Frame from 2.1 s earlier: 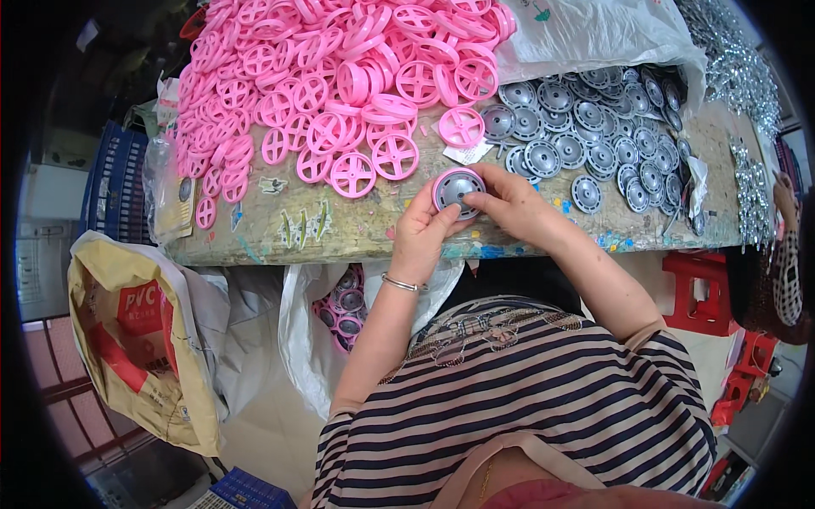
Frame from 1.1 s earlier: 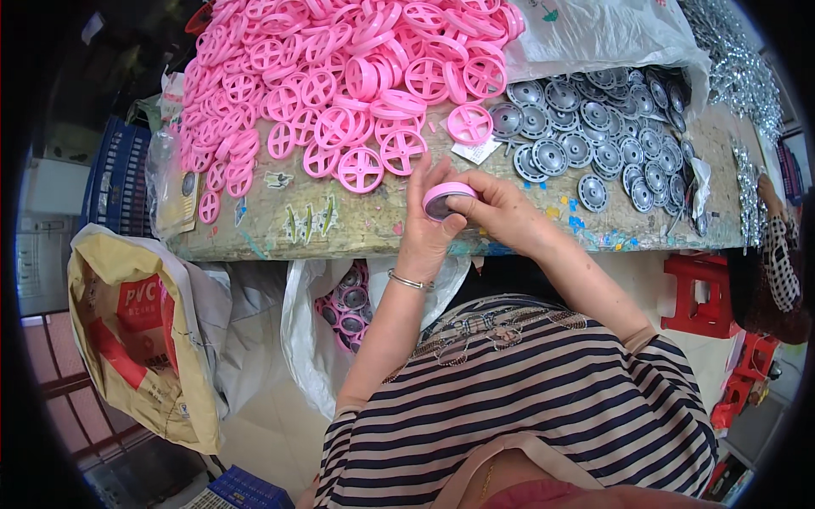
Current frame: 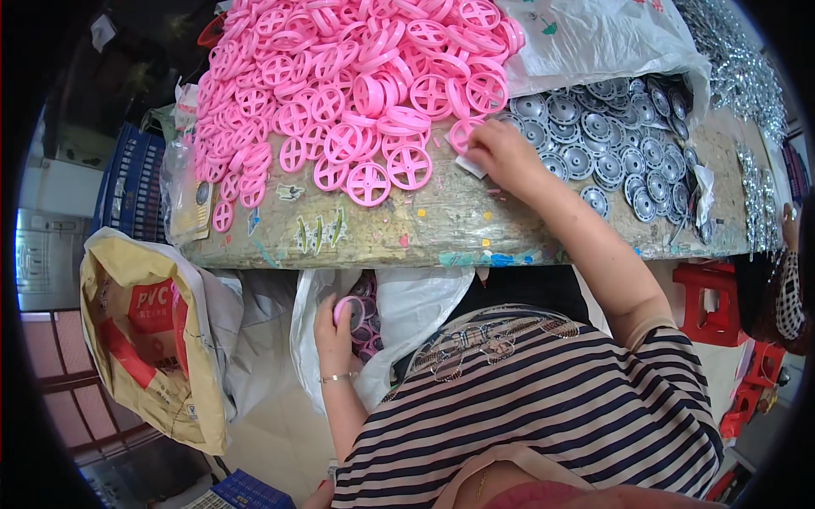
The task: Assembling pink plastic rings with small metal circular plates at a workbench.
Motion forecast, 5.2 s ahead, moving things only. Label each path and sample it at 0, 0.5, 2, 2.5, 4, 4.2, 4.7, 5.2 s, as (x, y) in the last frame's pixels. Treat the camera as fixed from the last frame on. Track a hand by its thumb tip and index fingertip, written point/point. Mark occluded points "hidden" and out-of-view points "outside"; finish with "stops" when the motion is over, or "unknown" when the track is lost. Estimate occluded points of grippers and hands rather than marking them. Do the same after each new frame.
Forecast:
pink plastic ring: (469, 136) (458, 213) (459, 203) (451, 218) hidden hidden hidden hidden
round metal plate: (507, 126) (507, 126) (453, 212) (445, 227) hidden hidden hidden hidden
pink plastic ring: (486, 93) (486, 93) (486, 93) (486, 93) (493, 158) (481, 178) (466, 197) (468, 203)
round metal plate: (532, 135) (532, 135) (532, 135) (532, 135) (532, 135) (532, 135) (529, 136) (470, 202)
left hand: (341, 304)/(337, 295) (454, 209)/(457, 200) (471, 215)/(450, 178) (469, 215)/(461, 189) (457, 209)/(464, 190) (446, 201)/(454, 184) (454, 201)/(464, 189) (450, 204)/(466, 192)
right hand: (472, 148)/(476, 139) (479, 174)/(480, 163) (465, 207)/(460, 196) (461, 211)/(450, 205) (510, 187)/(501, 162) (502, 189)/(492, 174) (531, 144)/(534, 113) (493, 219)/(469, 191)

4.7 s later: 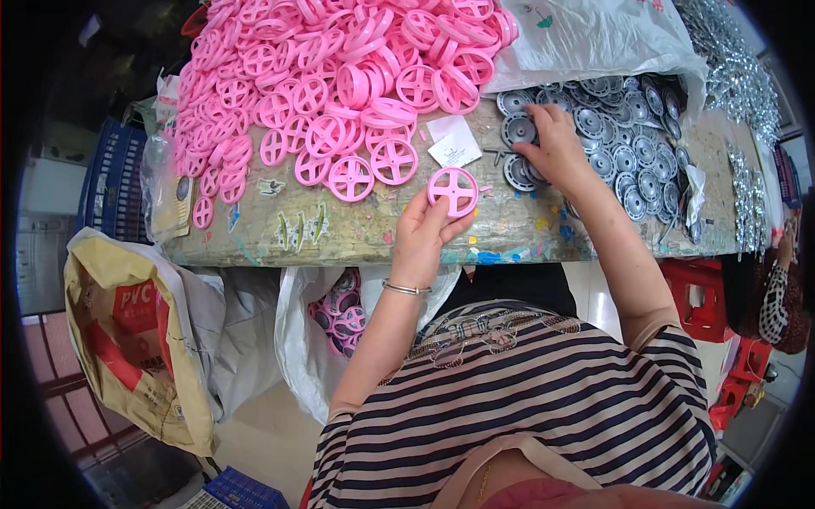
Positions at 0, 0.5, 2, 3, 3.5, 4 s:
round metal plate: (518, 130) (456, 199) hidden hidden hidden hidden
pink plastic ring: (456, 90) (456, 90) (450, 89) (463, 197) (466, 201) (422, 235)
round metal plate: (538, 169) (538, 169) hidden (543, 157) (465, 204) (422, 240)
left hand: (440, 198)/(450, 184) (436, 200)/(452, 187) (324, 321)/(313, 308) (449, 202)/(451, 182) (457, 211)/(456, 181) (397, 238)/(395, 217)
right hand: (520, 138)/(524, 106) (480, 216)/(456, 187) (455, 81)/(461, 58) (532, 168)/(536, 146) (469, 203)/(464, 180) (452, 208)/(453, 192)

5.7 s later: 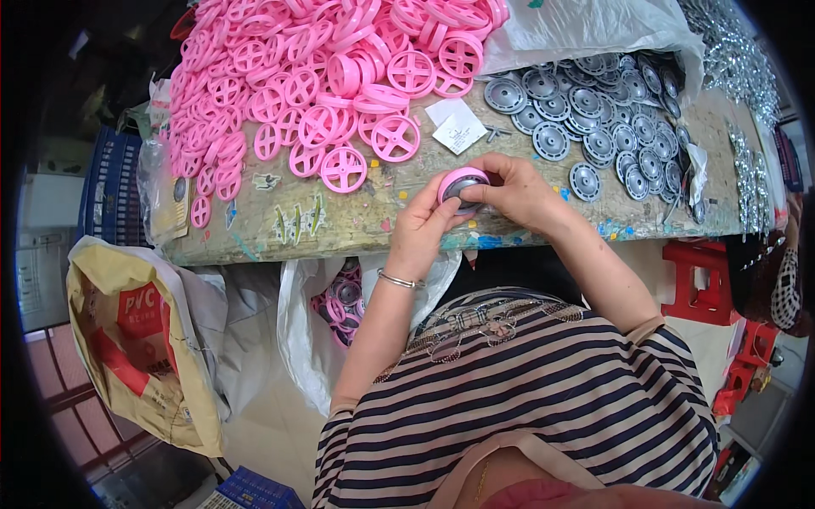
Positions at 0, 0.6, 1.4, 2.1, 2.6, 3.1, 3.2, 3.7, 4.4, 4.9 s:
pink plastic ring: (463, 187) (342, 291) hidden hidden hidden hidden hidden hidden hidden hidden
round metal plate: (465, 192) (341, 291) hidden hidden hidden hidden hidden hidden hidden hidden
pink plastic ring: (460, 55) (462, 54) (446, 176) (448, 178) (447, 173) (438, 182) (423, 204) hidden hidden hidden
round metal plate: (506, 94) (506, 94) (506, 94) (499, 101) (452, 175) (438, 184) (423, 205) hidden hidden hidden
pink plastic ring: (395, 137) (395, 137) (395, 137) (395, 137) (395, 137) (395, 137) (395, 137) (412, 129) (434, 167) (435, 173)
round metal plate: hidden hidden hidden hidden (479, 100) (479, 100) (479, 100) (479, 100) (487, 90) (440, 177)
left hand: (455, 199)/(455, 169) (322, 282)/(326, 275) (442, 191)/(442, 174) (451, 199)/(424, 154) (443, 193)/(430, 161) (428, 191)/(427, 169) (401, 207)/(400, 190) (326, 276)/(322, 263) (426, 177)/(434, 168) (436, 188)/(435, 159)
right hand: (464, 192)/(458, 167) (465, 72)/(474, 51) (492, 141)/(495, 132) (497, 107)/(508, 84) (465, 171)/(453, 145) (445, 182)/(444, 171) (438, 179)/(439, 168) (409, 155)/(414, 105) (483, 97)/(486, 79) (450, 165)/(445, 136)

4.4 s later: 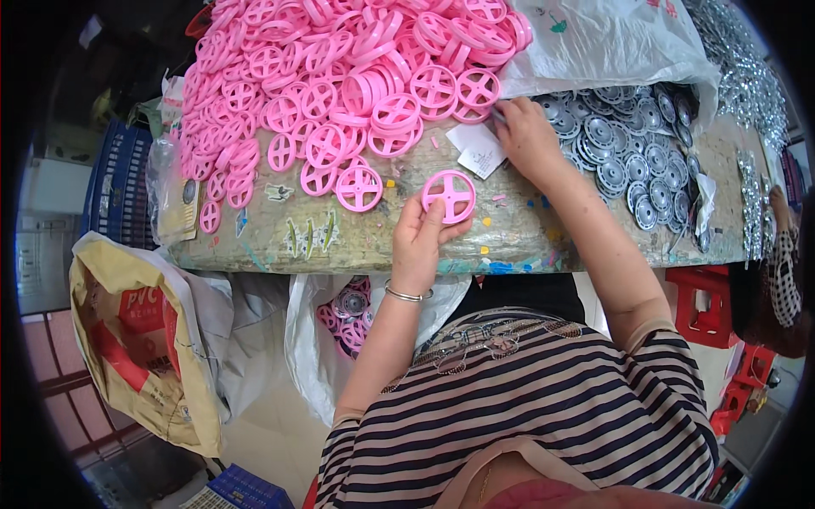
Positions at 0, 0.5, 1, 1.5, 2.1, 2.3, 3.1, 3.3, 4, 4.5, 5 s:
round metal plate: (502, 115) (452, 204) (446, 211) hidden hidden hidden hidden hidden hidden hidden hidden
pink plastic ring: (478, 88) (478, 88) (478, 88) (473, 86) (450, 203) (458, 200) (453, 207) (450, 208) (406, 250) hidden hidden
round metal plate: (539, 107) (539, 107) (539, 107) (539, 107) (539, 107) (542, 104) (453, 199) (449, 206) (406, 252) hidden hidden
pink plastic ring: hidden (465, 107) (465, 107) (465, 107) (465, 107) (465, 107) (465, 107) (465, 107) (465, 107) (451, 139) (451, 202)
left hand: (437, 201)/(445, 192) (447, 213)/(447, 183) (436, 212)/(440, 190) (321, 305)/(316, 296) (432, 202)/(440, 182) (439, 203)/(446, 184) (428, 201)/(446, 187) (435, 204)/(444, 186) (386, 250)/(385, 232) (362, 264)/(363, 243) (434, 204)/(442, 185)
right hand: (497, 120)/(500, 101) (462, 190)/(458, 161) (452, 206)/(448, 194) (473, 104)/(475, 92) (528, 129)/(532, 119) (536, 111)/(548, 89) (482, 219)/(462, 193) (478, 224)/(462, 198) (463, 167)/(463, 160) (469, 157)/(474, 148) (546, 129)/(551, 110)

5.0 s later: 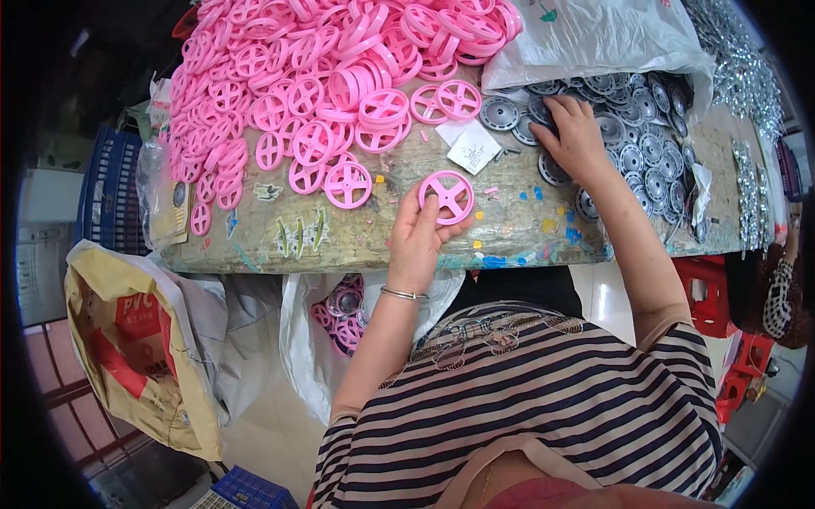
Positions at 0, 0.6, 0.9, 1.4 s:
pink plastic ring: (446, 197) (450, 198) (455, 202) (345, 298)
round metal plate: (545, 111) (454, 200) (455, 206) (344, 300)
left hand: (428, 199)/(436, 179) (448, 209)/(444, 178) (448, 210)/(447, 180) (327, 290)/(332, 277)
right hand: (542, 121)/(547, 102) (470, 197)/(456, 168) (458, 205)/(456, 189) (451, 123)/(458, 97)

